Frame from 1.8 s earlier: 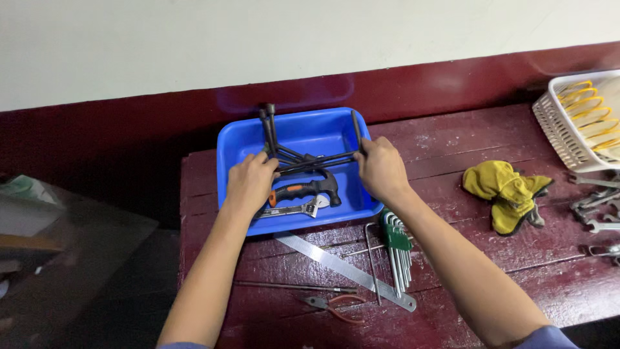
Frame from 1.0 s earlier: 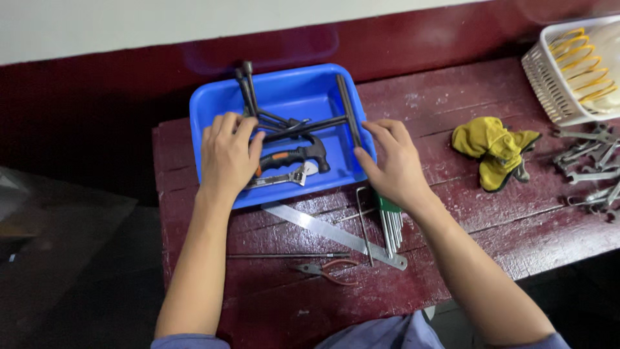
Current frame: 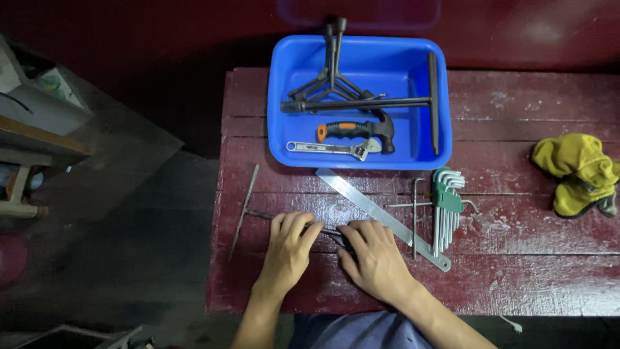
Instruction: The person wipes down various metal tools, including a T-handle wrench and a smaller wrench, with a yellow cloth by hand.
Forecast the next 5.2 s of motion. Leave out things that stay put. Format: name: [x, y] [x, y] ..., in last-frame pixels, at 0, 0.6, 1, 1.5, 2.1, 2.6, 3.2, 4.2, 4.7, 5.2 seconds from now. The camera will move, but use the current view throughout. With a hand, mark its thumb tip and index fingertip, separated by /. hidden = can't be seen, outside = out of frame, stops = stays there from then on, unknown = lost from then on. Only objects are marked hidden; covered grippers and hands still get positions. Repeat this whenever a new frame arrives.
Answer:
long steel T-handle wrench: [266, 216] [284, 238] [361, 170] [421, 170] [481, 161] [495, 194] [562, 207] [530, 182] [548, 183] [567, 198]
yellow glove-like cloth: [576, 173] [576, 173] [576, 173] [576, 173] [576, 173] [576, 173] [576, 173] outside outside outside
left hand: [309, 237]/[320, 222] [307, 257]/[307, 257] [374, 227]/[368, 193] [448, 229]/[441, 186] [510, 214]/[504, 178] [489, 185]/[525, 167] [476, 221]/[486, 211] [481, 197]/[489, 198] [511, 202]/[506, 190] [523, 195]/[527, 194]
right hand: [342, 254]/[342, 227] [358, 241]/[357, 231] [408, 235]/[406, 219] [447, 247]/[456, 222] [494, 237]/[509, 210] [550, 231]/[541, 230] outside outside outside outside

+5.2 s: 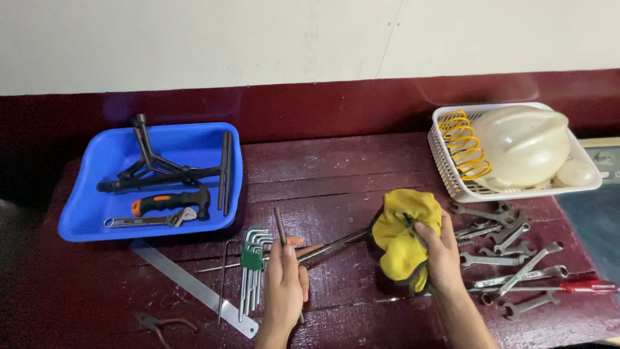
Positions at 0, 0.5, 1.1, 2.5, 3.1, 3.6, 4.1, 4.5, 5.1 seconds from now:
long steel T-handle wrench: [329, 247] [332, 247] [344, 245] [410, 207] [457, 204] [450, 180] [437, 168] [441, 173] [451, 175]
yellow glove-like cloth: [406, 236] [355, 264] [371, 265] [359, 284] [376, 270] [372, 257] [381, 235] [378, 240] [382, 242]
left hand: [286, 248]/[301, 246] [309, 236]/[319, 244] [300, 238]/[314, 249] [394, 225]/[375, 216] [442, 209]/[425, 210] [434, 185]/[416, 186] [423, 173]/[402, 178] [425, 176]/[408, 181] [431, 180]/[420, 181]
right hand: [420, 225]/[427, 202] [356, 261]/[353, 230] [375, 249]/[371, 224] [377, 245]/[370, 230] [393, 237]/[395, 212] [383, 224]/[385, 202] [391, 214]/[392, 187] [395, 212]/[396, 190] [401, 209]/[401, 190]

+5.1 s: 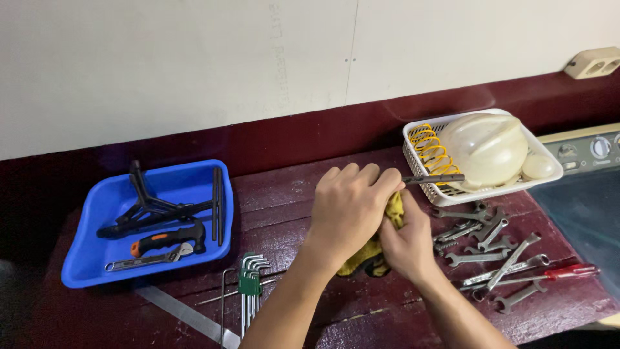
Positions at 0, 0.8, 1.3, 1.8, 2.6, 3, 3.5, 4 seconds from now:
long steel T-handle wrench: [412, 179] [415, 178] [420, 180] [427, 184] [414, 178] [417, 178] [426, 187] [421, 182]
yellow glove-like cloth: [368, 250] [362, 259] [385, 233] [389, 238] [352, 271] [378, 243] [386, 243] [373, 253]
left hand: [396, 186]/[387, 188] [404, 185]/[388, 189] [408, 188]/[397, 188] [406, 192]/[400, 193] [403, 181]/[386, 187] [407, 185]/[391, 188] [409, 194]/[402, 192] [401, 188]/[397, 189]
right hand: [383, 218]/[381, 200] [368, 231]/[373, 212] [380, 218]/[385, 203] [390, 220]/[393, 199] [357, 243]/[361, 224] [372, 223]/[379, 205] [386, 222]/[390, 201] [382, 220]/[382, 203]

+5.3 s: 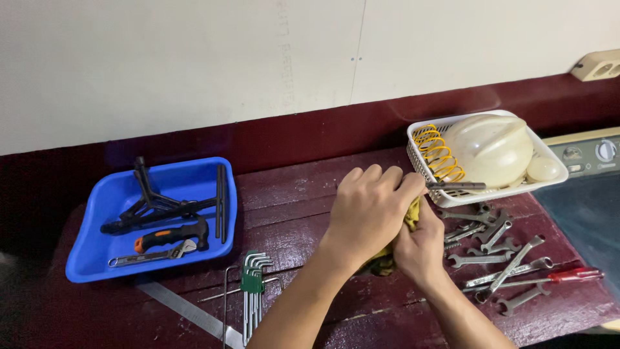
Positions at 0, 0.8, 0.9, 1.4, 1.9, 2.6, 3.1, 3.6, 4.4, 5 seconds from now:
long steel T-handle wrench: [434, 186] [425, 179] [421, 178] [418, 176] [433, 185] [441, 188] [450, 196] [444, 193] [453, 200] [444, 193]
yellow glove-like cloth: [387, 250] [365, 265] [356, 272] [361, 263] [392, 243] [372, 270] [395, 261] [379, 270] [389, 272] [391, 258]
left hand: [412, 191]/[411, 188] [414, 185]/[397, 190] [412, 182]/[394, 188] [408, 182]/[391, 185] [415, 192]/[409, 191] [423, 190]/[415, 190] [425, 200]/[424, 195] [423, 196]/[419, 195] [429, 206]/[430, 199] [419, 199]/[417, 195]
right hand: [397, 216]/[398, 201] [373, 235]/[374, 218] [365, 246]/[365, 228] [371, 236]/[374, 217] [385, 221]/[392, 206] [378, 236]/[384, 217] [402, 222]/[407, 204] [390, 232]/[392, 212] [400, 228]/[405, 209] [397, 219]/[403, 203]

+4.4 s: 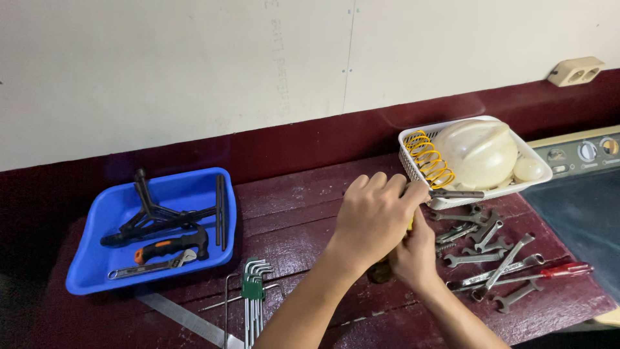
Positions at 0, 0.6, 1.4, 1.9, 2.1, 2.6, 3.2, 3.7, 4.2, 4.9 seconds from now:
long steel T-handle wrench: [436, 194] [427, 188] [422, 186] [416, 178] [413, 175] [420, 180] [432, 193] [438, 199] [450, 198] [337, 246]
yellow glove-like cloth: [382, 269] [383, 255] [356, 276] [380, 242] [358, 272] [378, 268] [406, 234] [386, 288] [402, 279] [382, 250]
left hand: [414, 201]/[414, 194] [405, 194]/[403, 191] [408, 190]/[397, 193] [397, 186]/[394, 185] [401, 179]/[388, 185] [409, 186]/[399, 191] [413, 202]/[410, 199] [429, 207]/[417, 210] [436, 207]/[429, 199] [274, 259]/[271, 252]
right hand: [390, 225]/[394, 207] [386, 217]/[391, 200] [359, 241]/[359, 229] [379, 213]/[378, 196] [359, 240]/[358, 226] [375, 229]/[376, 213] [388, 227]/[393, 218] [363, 250]/[363, 239] [389, 238]/[392, 227] [385, 241]/[384, 225]

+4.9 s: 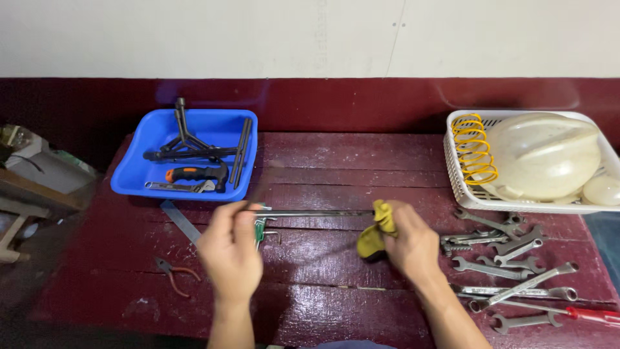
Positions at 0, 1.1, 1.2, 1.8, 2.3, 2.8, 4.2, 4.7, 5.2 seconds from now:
long steel T-handle wrench: [315, 213] [380, 219] [393, 222] [387, 223] [394, 227] [364, 184] [444, 162] [404, 171] [448, 167]
yellow glove-like cloth: [378, 232] [425, 249] [407, 252] [410, 257] [377, 275] [426, 235] [407, 196] [430, 185] [411, 198]
left hand: [246, 208]/[249, 202] [310, 219]/[322, 222] [328, 222]/[339, 224] [325, 225]/[335, 230] [338, 231]/[342, 233] [348, 189]/[328, 192] [380, 185]/[376, 181] [390, 181]/[372, 187] [389, 182]/[381, 188]
right hand: [386, 223]/[388, 207] [452, 221]/[426, 208] [431, 225]/[413, 212] [433, 223]/[415, 214] [382, 237]/[366, 232] [429, 238]/[449, 193] [426, 197]/[416, 166] [449, 187]/[437, 152] [422, 201]/[418, 169]

